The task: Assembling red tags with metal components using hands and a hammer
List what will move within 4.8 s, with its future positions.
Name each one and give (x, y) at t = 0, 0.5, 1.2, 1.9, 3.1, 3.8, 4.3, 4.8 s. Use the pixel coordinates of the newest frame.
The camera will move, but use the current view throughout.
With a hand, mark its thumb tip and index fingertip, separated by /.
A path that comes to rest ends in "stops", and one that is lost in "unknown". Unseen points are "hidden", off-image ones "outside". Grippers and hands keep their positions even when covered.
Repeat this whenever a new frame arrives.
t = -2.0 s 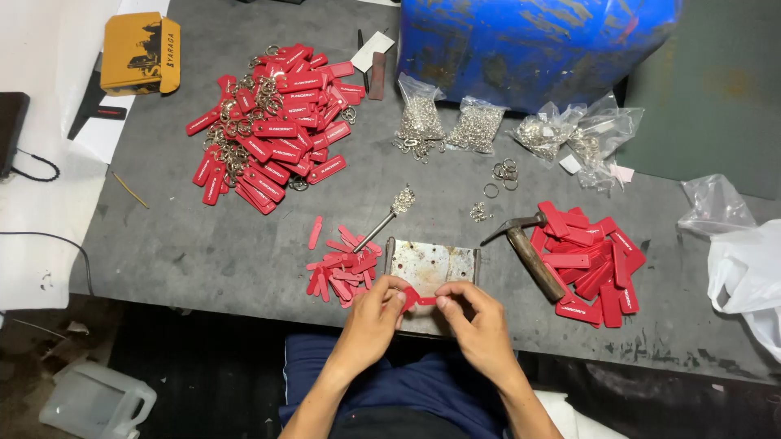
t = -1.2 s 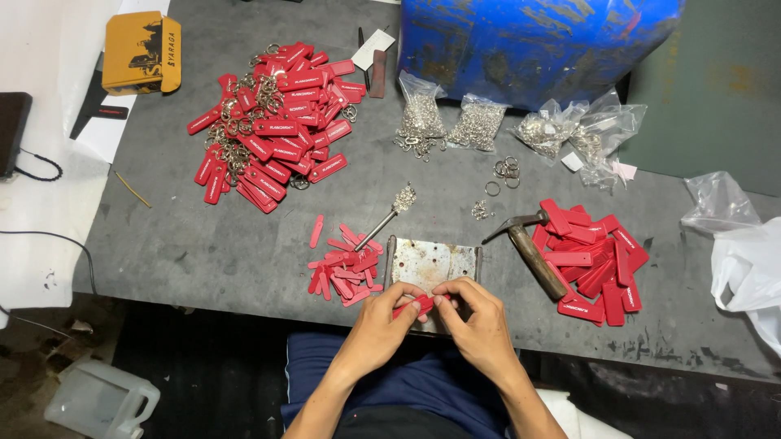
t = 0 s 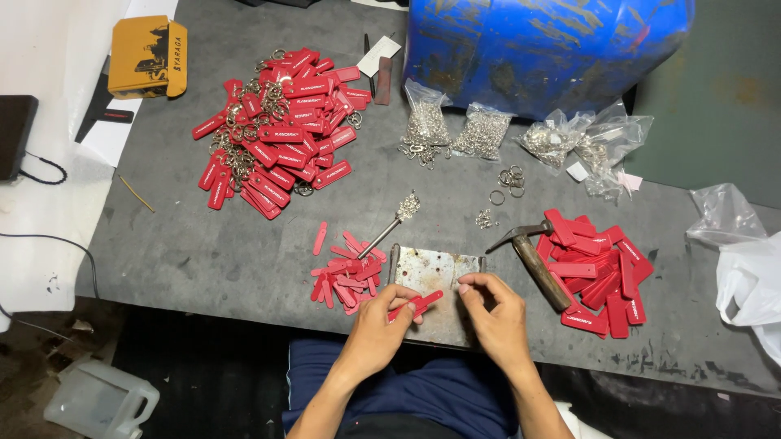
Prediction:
red tag with white lettering: (408, 309) (405, 282) (409, 274) (411, 286) (424, 291) (420, 295) stops
small red strap: (431, 299) (429, 269) (432, 259) (436, 270) (447, 277) (445, 285) stops
left hand: (411, 306)/(419, 302) (408, 279)/(415, 276) (415, 269)/(421, 268) (419, 280)/(423, 278) (429, 291)/(431, 282) (428, 289)/(436, 298) (424, 287)/(431, 298) (420, 288)/(427, 300)
right hand: (464, 286)/(460, 285) (502, 219)/(500, 217) (492, 217)/(488, 218) (432, 283)/(430, 282) (446, 279)/(443, 274) (454, 277)/(449, 291) (451, 280)/(445, 286) (451, 280)/(445, 282)

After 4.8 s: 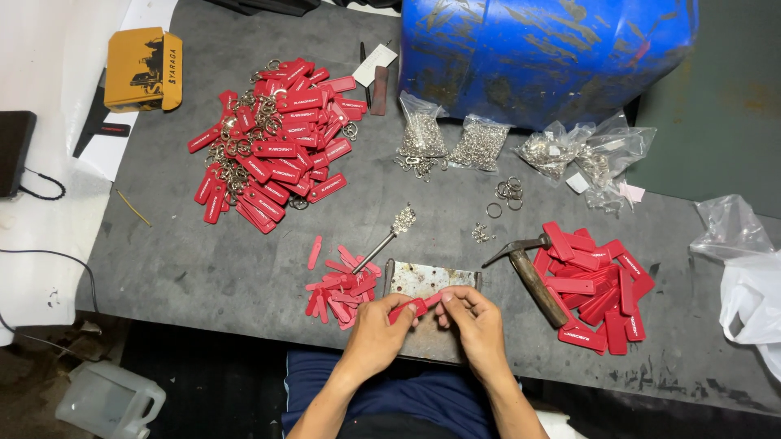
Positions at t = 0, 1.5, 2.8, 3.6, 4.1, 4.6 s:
red tag with white lettering: (408, 311) (400, 293) (370, 280) (383, 293) (397, 309) (402, 315)
small red strap: (434, 299) (425, 279) (386, 252) (408, 282) (424, 299) (431, 304)
small metal clasp: hidden hidden (427, 173) (439, 245) (435, 290) hidden
left hand: (412, 306)/(420, 317) (404, 288)/(411, 296) (374, 266)/(380, 274) (383, 293)/(391, 306) (401, 305)/(409, 316) (411, 311)/(415, 326)
right hand: (445, 296)/(439, 298) (500, 209)/(502, 211) (428, 177)/(434, 181) (447, 255)/(441, 245) (442, 290)/(436, 282) (437, 297)/(432, 294)

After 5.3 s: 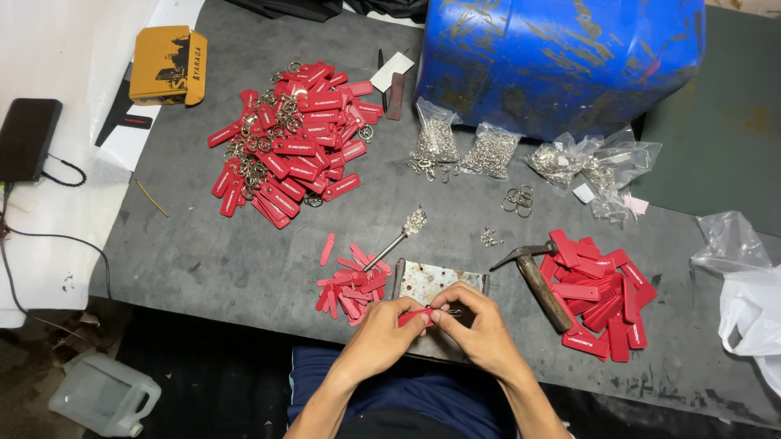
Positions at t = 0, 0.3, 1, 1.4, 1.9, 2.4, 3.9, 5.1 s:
red tag with white lettering: (416, 318) (422, 323) (425, 321) (427, 323) (427, 322) (427, 312) stops
metal key ring: hidden hidden (452, 319) (467, 318) (467, 319) (454, 314) (456, 306) hidden
small metal clasp: hidden hidden (457, 320) (471, 319) (473, 322) (457, 315) (462, 305) hidden
left hand: (423, 316)/(426, 329) (429, 319)/(435, 334) (429, 318)/(434, 330) (429, 320)/(435, 334) (434, 319)/(432, 335) (423, 311)/(419, 303) stops
right hand: (433, 311)/(434, 309) (444, 320)/(443, 312) (456, 316)/(449, 305) (448, 319)/(448, 311) (449, 319)/(448, 318) (448, 312)/(445, 304) (425, 201)/(428, 207) (438, 309)/(440, 310)

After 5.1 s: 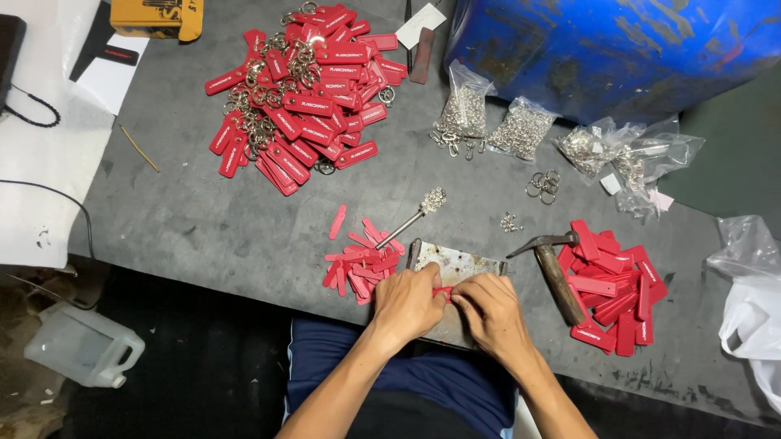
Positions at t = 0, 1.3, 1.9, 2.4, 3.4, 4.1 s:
small red strap: (448, 293) (450, 295) (459, 297) (460, 295) (463, 288) hidden
metal punch rod: (399, 229) (399, 229) (399, 229) (399, 229) (419, 234) (467, 280)
left hand: (441, 293)/(434, 292) (436, 293)/(432, 290) (444, 297)/(449, 286) (447, 295)/(450, 287) (423, 247)/(427, 230) (455, 278)/(471, 277)
right hand: (453, 295)/(454, 296) (449, 292)/(458, 283) (462, 301)/(465, 290) (459, 297)/(459, 285) (457, 292)/(461, 280) (460, 291)/(465, 278)

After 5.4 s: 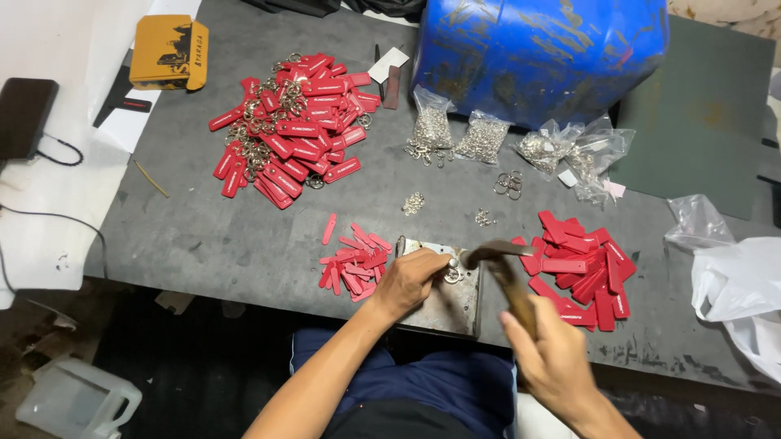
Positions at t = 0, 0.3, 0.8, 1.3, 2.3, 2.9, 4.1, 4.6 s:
red tag with white lettering: hidden hidden (427, 274) (442, 276) (439, 301) (425, 279) hidden hidden
small red strap: hidden hidden (446, 277) (448, 283) (453, 296) (411, 262) hidden hidden
metal key ring: (451, 274) (451, 274) (451, 274) (453, 279) (461, 296) (405, 256) hidden hidden
small metal clasp: (461, 276) (461, 276) (461, 276) (463, 282) (465, 297) (400, 245) hidden hidden
metal punch rod: (451, 262) (452, 265) (411, 217) (387, 232) stops
hammer with wooden handle: (512, 290) (490, 304) (555, 260) (546, 261) stops
left hand: (424, 267)/(447, 260) (429, 269)/(453, 262) (418, 227)/(415, 213) (444, 275)/(438, 268) (449, 302)/(452, 312) (413, 265)/(415, 260) (319, 236)/(325, 228) (332, 232)/(332, 223)
right hand: (507, 324)/(519, 309) (484, 334)/(500, 329) (554, 284)/(568, 270) (454, 290)/(461, 275) (467, 291)/(466, 288) (421, 291)/(418, 298) (367, 235)/(369, 232) (365, 234)/(367, 235)

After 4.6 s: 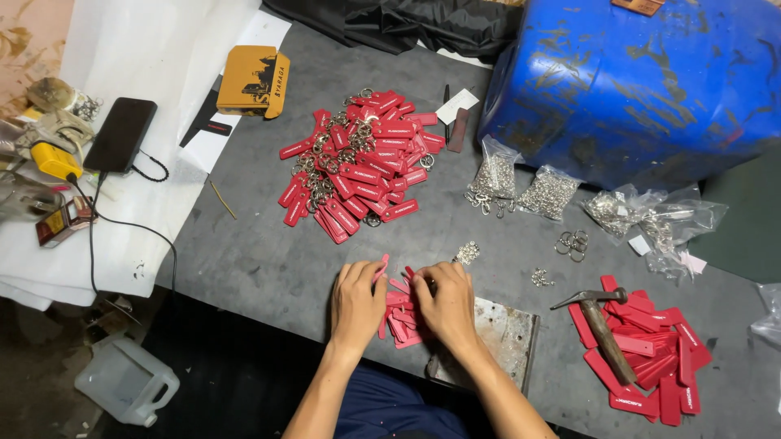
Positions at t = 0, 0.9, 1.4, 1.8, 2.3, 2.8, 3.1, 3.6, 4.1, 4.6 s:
small red strap: (410, 273) (499, 363) (511, 392) (503, 379) (504, 380) (496, 386) (492, 384) (487, 381) (503, 390) (525, 373)
left hand: (383, 276)/(385, 267) (495, 367)/(495, 367) (506, 389)/(509, 390) (494, 380)/(496, 381) (502, 382)/(502, 377) (500, 383)/(499, 385) (495, 382)/(495, 380) (490, 379)/(491, 381) (506, 389)/(505, 389) (515, 370)/(499, 375)
right hand: (415, 280)/(417, 281) (506, 365)/(503, 364) (515, 390)/(507, 386) (514, 393)/(509, 371) (510, 382)/(508, 384) (505, 387)/(500, 396) (486, 398)/(492, 389) (505, 399)/(493, 387) (516, 400)/(507, 392) (534, 378)/(532, 383)

